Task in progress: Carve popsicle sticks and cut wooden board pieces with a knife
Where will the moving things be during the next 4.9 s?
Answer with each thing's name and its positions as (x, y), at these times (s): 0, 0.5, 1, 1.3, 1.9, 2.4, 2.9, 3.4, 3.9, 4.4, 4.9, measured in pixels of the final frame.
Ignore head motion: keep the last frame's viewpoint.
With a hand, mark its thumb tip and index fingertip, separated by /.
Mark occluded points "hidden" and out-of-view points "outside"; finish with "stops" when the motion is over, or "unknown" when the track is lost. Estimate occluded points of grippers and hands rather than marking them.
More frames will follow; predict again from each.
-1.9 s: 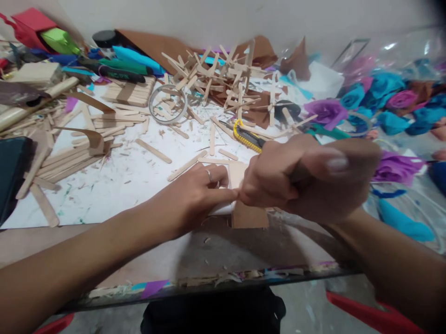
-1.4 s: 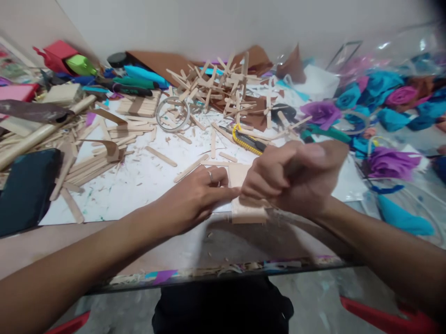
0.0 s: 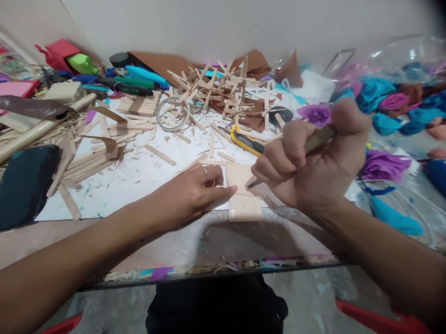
wooden-handled carving knife: (296, 151) (291, 178) (267, 187) (296, 161) (275, 157) (263, 160) (245, 167) (288, 139) (257, 151) (252, 156) (258, 153)
popsicle stick: (246, 194) (245, 194) (244, 195) (244, 195) (247, 190) (245, 188) (244, 194) (235, 176) (226, 156) (224, 157) (223, 158)
small wooden board: (244, 193) (244, 193) (244, 193) (244, 193) (246, 196) (240, 202) stops
right hand: (346, 71)/(312, 167) (290, 144)/(309, 195) (246, 175)/(287, 196) (340, 75)/(330, 173) (323, 64)/(288, 164) (297, 67)/(272, 158) (238, 84)/(252, 151) (309, 57)/(294, 130) (224, 167)/(221, 175) (223, 173)/(220, 184) (223, 172)/(219, 183)

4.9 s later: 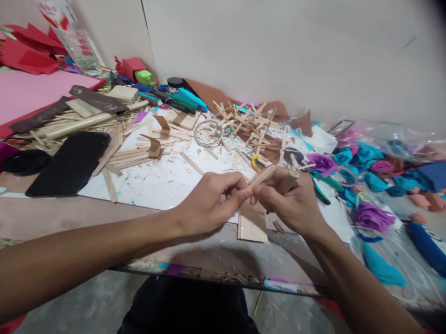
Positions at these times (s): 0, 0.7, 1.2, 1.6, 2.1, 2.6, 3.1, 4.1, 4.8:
wooden-handled carving knife: (289, 181) (284, 188) (290, 185) (296, 189) (291, 191) (303, 182) (302, 180) (305, 175) (298, 184)
popsicle stick: (259, 178) (259, 179) (264, 178) (267, 181) (264, 184) (268, 178) (261, 172) (263, 181) (251, 210)
left hand: (254, 193)/(247, 206) (250, 196)/(245, 207) (255, 194)/(245, 206) (259, 200)/(249, 212) (257, 199)/(246, 211) (264, 196)/(253, 209) (257, 193)/(253, 198) (261, 189)/(254, 190) (246, 211)/(243, 217)
right hand: (255, 188)/(252, 196) (254, 190)/(254, 198) (260, 186)/(265, 201) (263, 191)/(267, 205) (260, 192)/(268, 208) (267, 189)/(270, 200) (256, 183)/(260, 185) (264, 170)/(261, 176) (329, 138)/(303, 192)

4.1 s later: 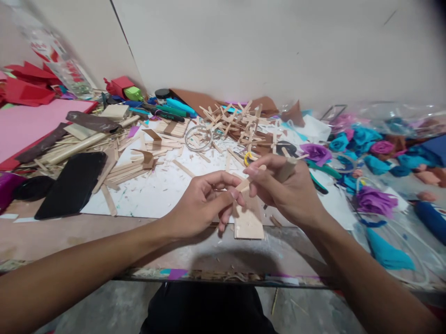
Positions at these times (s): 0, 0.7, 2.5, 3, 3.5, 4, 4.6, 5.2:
wooden-handled carving knife: (286, 171) (280, 181) (268, 205) (260, 212) (258, 210) (256, 211) (264, 219) (257, 212)
popsicle stick: (249, 181) (246, 210) (247, 209) (245, 208) stops
left hand: (247, 189)/(243, 190) (241, 211)/(238, 217) (236, 210)/(237, 214) (231, 211)/(230, 221) (226, 216)/(222, 225) (226, 215)/(222, 225) (225, 215)/(225, 225) (225, 212)/(228, 223)
right hand: (246, 170)/(247, 176) (300, 133)/(287, 188) (272, 211)/(284, 219) (274, 215)/(267, 218) (277, 220)/(266, 220) (271, 223)/(271, 228) (274, 241)/(261, 226) (262, 216)/(263, 225)

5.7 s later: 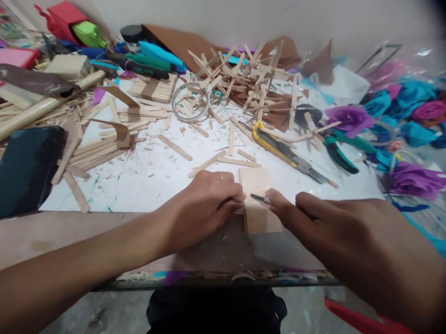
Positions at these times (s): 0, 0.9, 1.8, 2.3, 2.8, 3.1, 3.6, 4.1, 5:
wooden-handled carving knife: (270, 201) (270, 205) (268, 203) (265, 201) (287, 182) (259, 162) (257, 173) (287, 149) (292, 191)
popsicle stick: (254, 198) (252, 198) (252, 198) (249, 197) (253, 195) (256, 196) (258, 195) (254, 171) (240, 184)
left hand: (235, 201)/(237, 213) (233, 200)/(235, 214) (233, 198)/(234, 212) (233, 200)/(232, 213) (236, 202)/(249, 201) (239, 202)/(247, 207) (242, 201)/(243, 209) (255, 180)/(246, 184) (252, 188)/(251, 188)
right hand: (309, 218)/(268, 198) (273, 207)/(268, 214) (306, 221)/(264, 199) (281, 211)/(256, 194) (290, 186)/(277, 173) (258, 164)/(252, 164) (261, 178)/(249, 172) (281, 157)/(269, 157) (286, 190)/(275, 190)

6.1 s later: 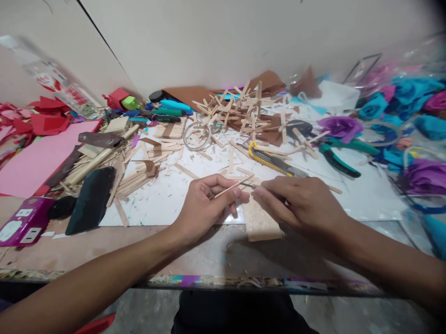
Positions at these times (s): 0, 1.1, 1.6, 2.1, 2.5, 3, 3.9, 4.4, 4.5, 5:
wooden-handled carving knife: (261, 189) (267, 184) (266, 187) (266, 193) (265, 190) (265, 191) (268, 192) stops
popsicle stick: (233, 186) (245, 179) (247, 180) (251, 183) (251, 182) (252, 184) stops
left hand: (248, 187)/(238, 194) (250, 199)/(246, 187) (250, 197)/(246, 191) (249, 193)/(250, 195) (250, 192)/(255, 197) (251, 192)/(250, 198) (262, 193)/(250, 203) stops
right hand: (260, 193)/(270, 204) (266, 189)/(270, 190) (264, 191)/(273, 202) (264, 193)/(274, 210) (266, 193)/(273, 204) (264, 195)/(273, 211) (268, 200)/(278, 203) (268, 199)/(282, 206) (267, 201)/(281, 210) (266, 196)/(280, 215)

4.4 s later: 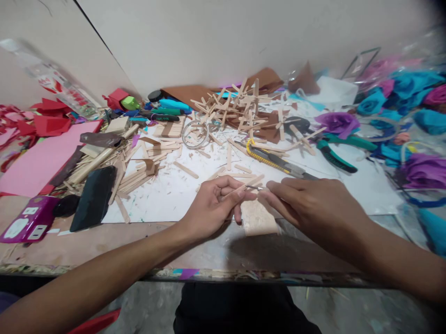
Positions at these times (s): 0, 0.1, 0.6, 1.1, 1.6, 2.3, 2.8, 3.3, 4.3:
wooden-handled carving knife: (266, 190) (265, 191) (264, 191) (264, 194) (262, 194) (273, 180) (274, 182) (280, 191) (288, 163)
small wooden board: (258, 212) (258, 212) (258, 212) (258, 212) (259, 224) stops
left hand: (254, 189)/(246, 196) (253, 190)/(245, 197) (255, 189)/(244, 197) (254, 195)/(243, 201) (251, 194)/(244, 203) (250, 192)/(241, 193) (250, 189)/(241, 195) (238, 196)/(235, 196) (245, 196)/(248, 199)
right hand: (264, 195)/(278, 201) (263, 196)/(277, 206) (262, 191)/(275, 210) (262, 195)/(277, 210) (263, 196)/(270, 204) (263, 186)/(280, 197) (264, 187)/(278, 199) (265, 195)/(263, 195) (267, 177)/(266, 179)

